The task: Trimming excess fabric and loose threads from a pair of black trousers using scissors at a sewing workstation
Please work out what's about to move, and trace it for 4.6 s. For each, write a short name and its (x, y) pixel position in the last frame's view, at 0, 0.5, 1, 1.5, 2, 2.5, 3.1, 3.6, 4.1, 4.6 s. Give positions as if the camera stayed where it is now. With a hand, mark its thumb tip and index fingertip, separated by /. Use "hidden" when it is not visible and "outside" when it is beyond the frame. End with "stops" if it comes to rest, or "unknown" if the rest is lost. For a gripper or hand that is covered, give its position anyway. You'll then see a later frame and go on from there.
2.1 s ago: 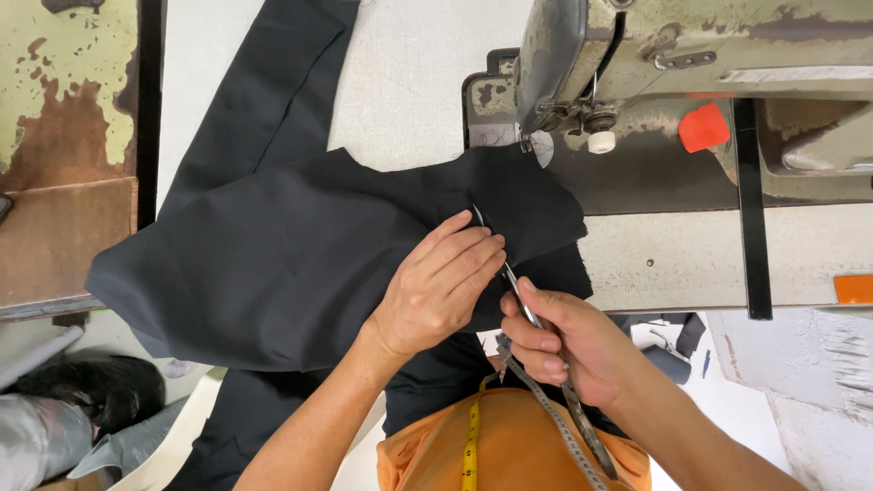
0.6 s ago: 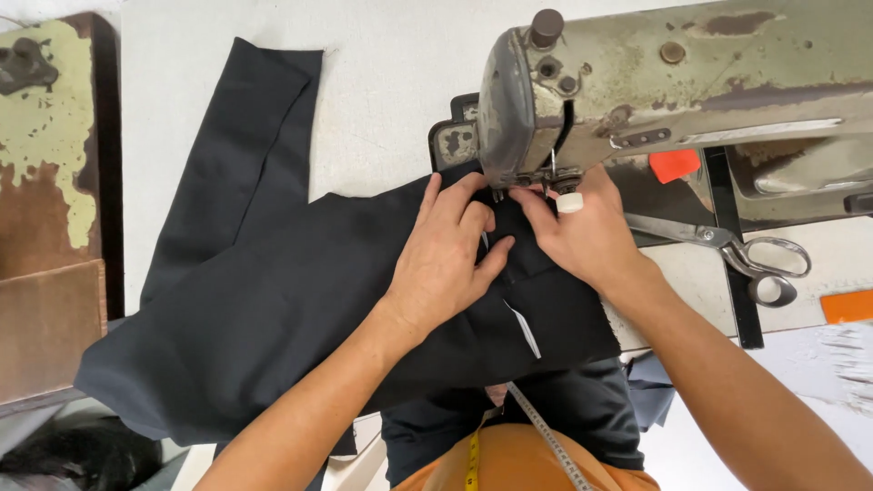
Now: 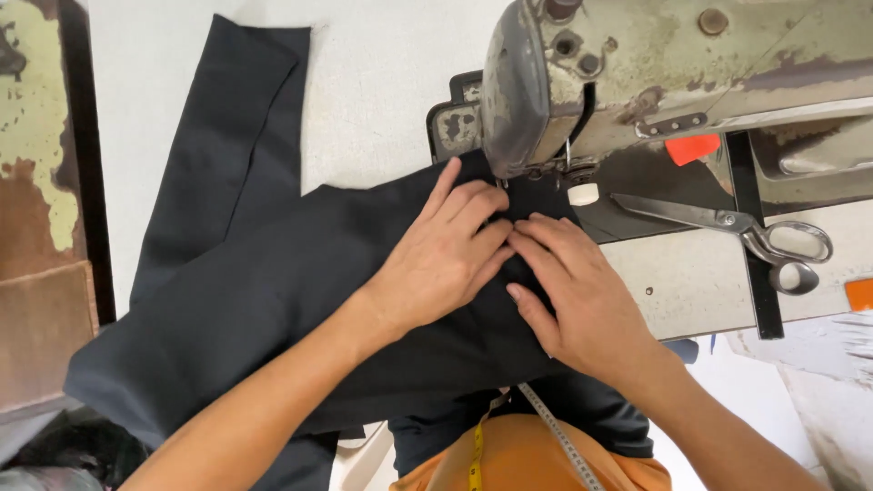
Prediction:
black trouser fabric: (327, 280) (320, 254) (338, 234) (311, 270) (313, 261) (312, 265) (306, 264) stops
large metal scissors: (730, 221) (730, 221) (730, 221) (720, 241) (586, 380) (564, 362) (551, 352) (561, 361) (557, 347) (558, 348)
left hand: (509, 247)/(501, 230) (472, 265)/(492, 231) (470, 271)/(493, 243) (457, 267)/(483, 250) (461, 265)/(484, 251) (462, 268)/(480, 253) stops
right hand: (507, 284)/(506, 236) (510, 297)/(496, 252) (659, 282)/(655, 242) (765, 307)/(763, 281) (593, 451)/(628, 473) (564, 429)/(620, 446) (542, 405)/(606, 432) (561, 423)/(598, 449) (551, 404)/(607, 430) (556, 406)/(621, 430)

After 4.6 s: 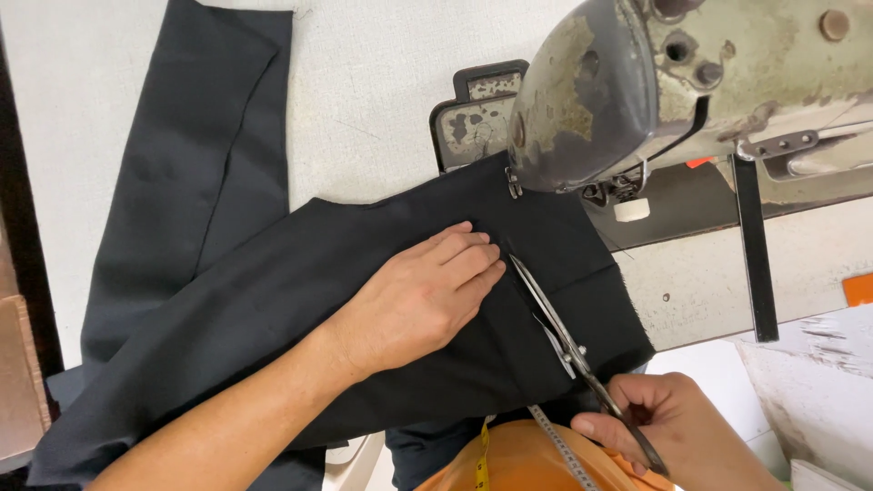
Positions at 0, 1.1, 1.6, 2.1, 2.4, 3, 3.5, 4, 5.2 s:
black trouser fabric: (307, 286) (348, 331) (335, 328) (330, 326) (326, 323) (316, 318) stops
large metal scissors: (576, 357) (744, 215) (744, 215) (729, 210) (712, 291) (646, 302) (639, 299) (639, 292) (735, 218)
left hand: (492, 284)/(503, 266) (524, 240)/(520, 222) (502, 255)/(503, 254) (497, 257)/(504, 260) (494, 260)/(502, 259) (488, 259)/(495, 255) (487, 261)/(495, 255) (487, 260)/(494, 255) (461, 240)/(470, 217)
right hand: (575, 416)/(644, 438) (528, 334)/(528, 275) (529, 330)/(525, 275) (656, 216)/(662, 181) (633, 268)/(620, 240) (547, 284)/(569, 271) (541, 273)/(558, 265) (536, 268)/(559, 265) (666, 220)/(653, 194)

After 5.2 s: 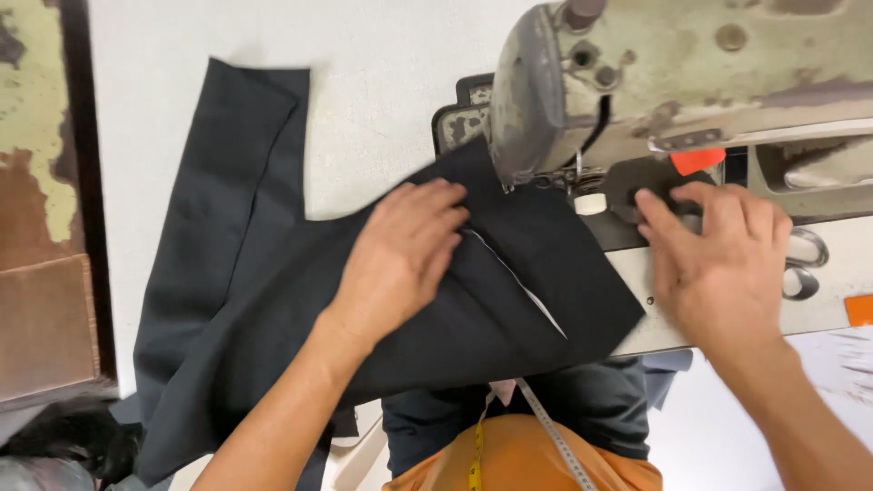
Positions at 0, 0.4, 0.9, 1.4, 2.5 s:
black trouser fabric: (314, 293) (378, 312) (557, 364) (495, 344) (470, 333)
large metal scissors: (723, 229) (745, 240) (745, 240) (736, 229) (581, 261)
left hand: (452, 233)/(461, 213) (357, 204)/(357, 173) (448, 310)/(446, 288) (423, 316)/(439, 298) (411, 319)/(425, 299)
right hand: (654, 228)/(641, 202) (447, 413)/(439, 362) (771, 308)/(788, 321) (737, 235)/(714, 215) (492, 293)/(518, 288)

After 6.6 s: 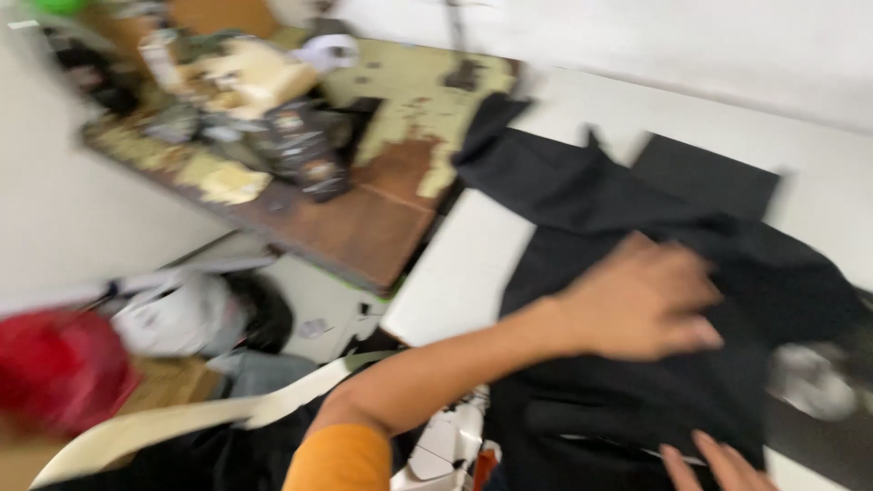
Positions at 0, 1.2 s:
black trouser fabric: (628, 361) (755, 385)
left hand: (707, 335)/(711, 295) (641, 419)/(656, 393)
right hand: (708, 475)/(663, 457) outside

